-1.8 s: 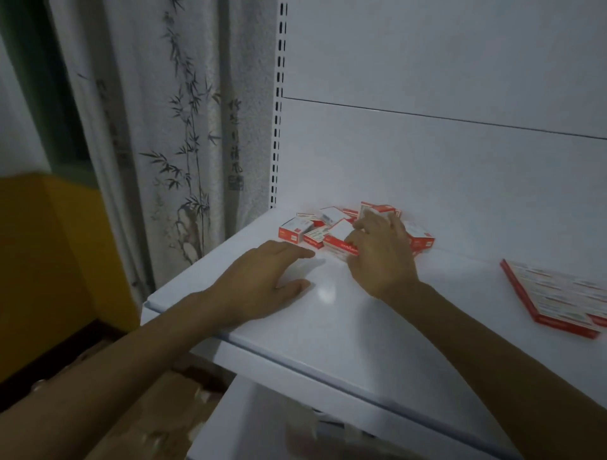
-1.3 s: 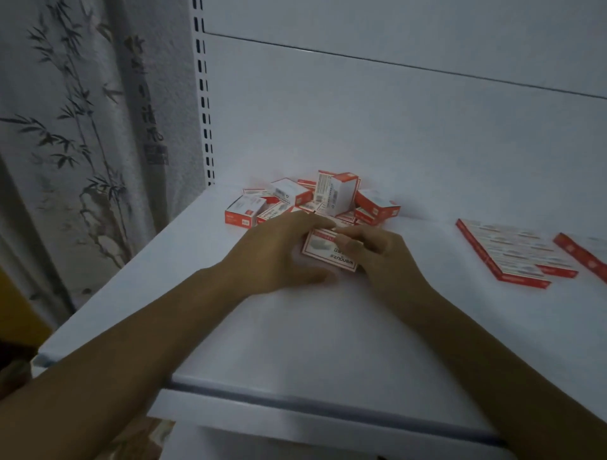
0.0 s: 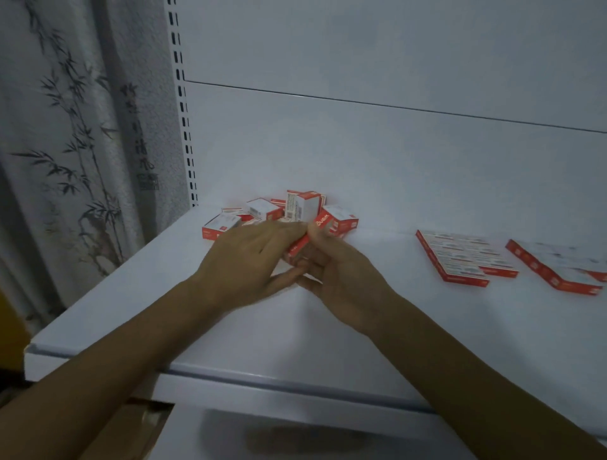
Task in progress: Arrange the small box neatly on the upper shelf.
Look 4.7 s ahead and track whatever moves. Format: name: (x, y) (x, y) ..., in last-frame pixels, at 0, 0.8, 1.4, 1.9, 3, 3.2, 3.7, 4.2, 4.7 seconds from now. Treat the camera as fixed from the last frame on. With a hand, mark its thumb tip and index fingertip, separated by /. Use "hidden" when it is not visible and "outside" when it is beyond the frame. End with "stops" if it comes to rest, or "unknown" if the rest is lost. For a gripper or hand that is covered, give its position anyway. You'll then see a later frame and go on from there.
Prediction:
red and white staple box: (300, 248) (526, 268) (505, 291) (499, 281) (487, 273) (509, 282) stops
red and white staple box: hidden (324, 251) (324, 251) (324, 251) (324, 251) (324, 251) (311, 264) (314, 278) (325, 264)
left hand: (308, 259)/(305, 224) (504, 291)/(491, 265) (506, 289)/(475, 269) (500, 287)/(473, 269) (475, 282)/(468, 268) (413, 289)/(404, 283) (293, 279)/(295, 265) (316, 288)/(324, 246) (311, 270)/(323, 241)
right hand: (310, 224)/(288, 228) (531, 270)/(528, 265) (521, 293)/(504, 270) (520, 292)/(504, 284) (492, 266)/(482, 258) (424, 271)/(418, 258) (303, 264)/(311, 247) (315, 279)/(316, 266) (317, 270)/(327, 258)

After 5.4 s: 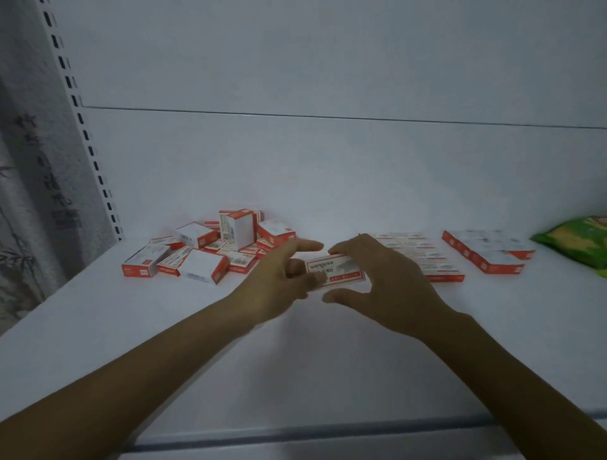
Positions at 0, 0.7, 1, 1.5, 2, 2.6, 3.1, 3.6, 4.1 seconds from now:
red and white staple box: (335, 270) (413, 291) (410, 292) (405, 284) (405, 283) (410, 284) stops
white box with red sides: (204, 266) (204, 266) (204, 266) (204, 266) (204, 266) (204, 266) (204, 266) (200, 279) (193, 278)
left hand: (323, 273)/(324, 246) (401, 244)/(399, 254) (411, 249)/(404, 264) (427, 300)/(418, 265) (426, 296)/(412, 267) (377, 295)/(367, 252) (202, 312)/(213, 296) (196, 302)/(192, 264) (189, 285)/(193, 259)
right hand: (320, 291)/(328, 251) (415, 310)/(413, 280) (417, 299)/(412, 280) (414, 292)/(411, 278) (424, 272)/(414, 276) (373, 260)/(366, 259) (205, 280)/(209, 250) (198, 280)/(202, 269) (181, 269)/(202, 267)

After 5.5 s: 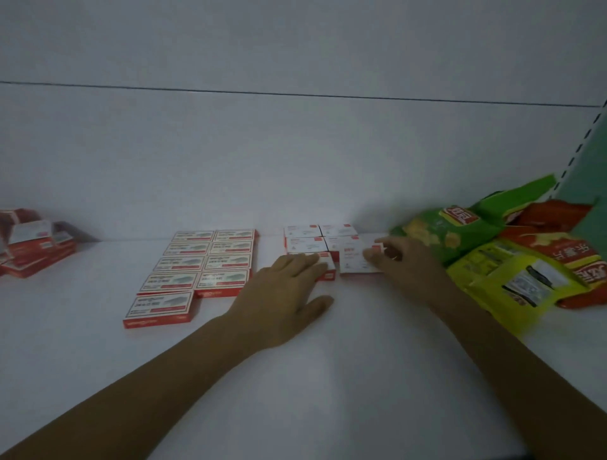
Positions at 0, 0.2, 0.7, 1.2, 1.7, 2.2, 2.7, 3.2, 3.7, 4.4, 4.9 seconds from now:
red and white staple box: (159, 309) (159, 309) (159, 309) (159, 309) (159, 309) (162, 309) (164, 309) (139, 318) (160, 309) stops
white box with red sides: (30, 237) (30, 237) (30, 237) (30, 237) (30, 237) (30, 237) (30, 237) (30, 237) (17, 237) outside outside
left hand: (333, 296)/(327, 258) (333, 296)/(326, 261) (330, 293)/(324, 269) (330, 295)/(324, 268) (330, 294)/(327, 272) (244, 299)/(243, 250) (165, 321)/(179, 275) (104, 328)/(133, 259) outside outside outside
right hand: (364, 248)/(372, 238) (347, 263)/(359, 234) (354, 266)/(362, 237) (357, 263)/(369, 230) (351, 269)/(362, 246) (252, 300)/(259, 261) (199, 313)/(208, 291) (99, 286)/(119, 270) outside outside outside

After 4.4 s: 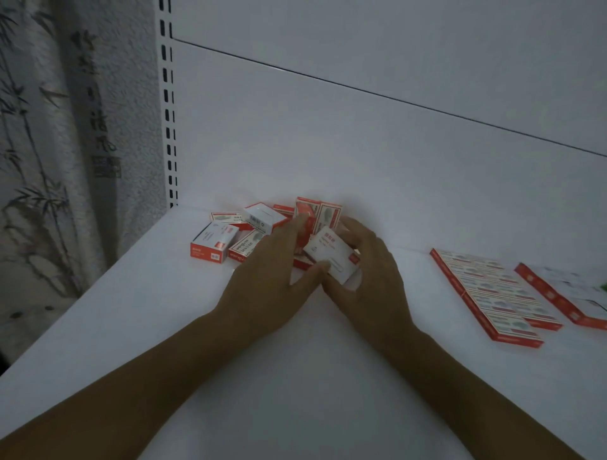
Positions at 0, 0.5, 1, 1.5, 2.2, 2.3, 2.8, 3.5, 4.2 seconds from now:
white box with red sides: (332, 254) (311, 235) (367, 226) outside outside outside outside outside outside
left hand: (333, 259)/(311, 207) (308, 235)/(306, 222) (386, 305)/(374, 218) outside outside outside/(602, 323) outside/(590, 325) outside/(595, 291) (348, 305)/(340, 266)
right hand: (313, 268)/(338, 218) (306, 269)/(342, 208) (348, 257)/(363, 218) outside outside outside outside outside (357, 271)/(357, 228)

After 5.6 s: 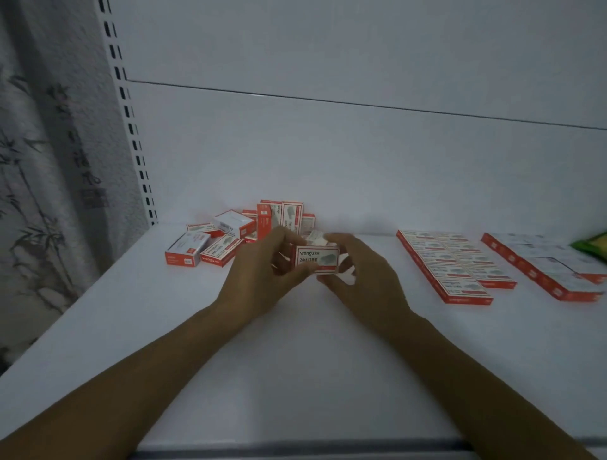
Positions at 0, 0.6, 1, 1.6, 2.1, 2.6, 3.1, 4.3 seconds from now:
red and white staple box: (317, 259) (415, 247) (510, 254) (498, 292) (502, 291) (505, 291) hidden (511, 292)
red and white staple box: (276, 254) (276, 254) (276, 254) (276, 254) (276, 254) (276, 254) hidden (296, 264)
left hand: (315, 265)/(306, 244) (417, 284)/(401, 212) (502, 301)/(472, 239) (505, 299)/(463, 260) (511, 297)/(471, 257) (511, 304)/(466, 251) (391, 288)/(364, 245) (275, 276)/(271, 238)
right hand: (314, 272)/(324, 236) (435, 272)/(428, 231) (532, 273)/(520, 241) (522, 296)/(492, 277) (519, 297)/(487, 280) (508, 300)/(487, 275) (386, 270)/(374, 260) (300, 280)/(302, 254)

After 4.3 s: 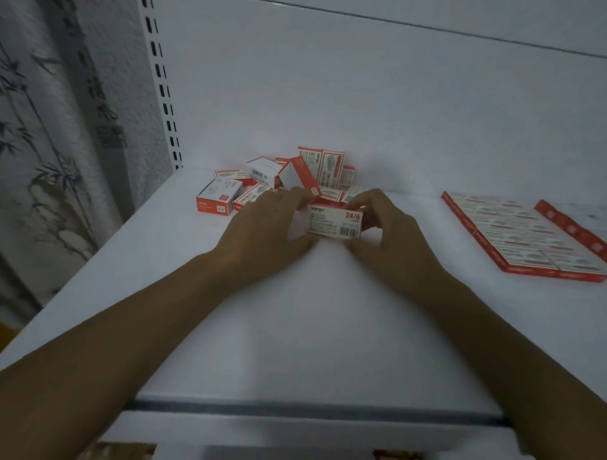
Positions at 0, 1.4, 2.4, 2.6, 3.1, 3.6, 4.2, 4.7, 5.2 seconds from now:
red and white staple box: (336, 221) (587, 228) (484, 194) (480, 194) (485, 194) (482, 192) (477, 190) stops
white box with red sides: (299, 177) (299, 177) (299, 177) (299, 177) (299, 177) (299, 177) (299, 183) (316, 193) (326, 186)
left hand: (318, 231)/(314, 189) (586, 215)/(580, 208) (545, 229)/(515, 223) (544, 228)/(513, 222) (534, 216)/(513, 228) (467, 158)/(464, 165) (287, 169)/(306, 168) (301, 173)/(299, 160) (321, 163)/(321, 197)
right hand: (345, 237)/(349, 209) (593, 248)/(593, 207) (491, 204)/(478, 195) (489, 205)/(475, 193) (490, 202)/(480, 194) (467, 156)/(451, 165) (304, 207)/(306, 162) (335, 194)/(319, 179) (384, 151)/(334, 182)

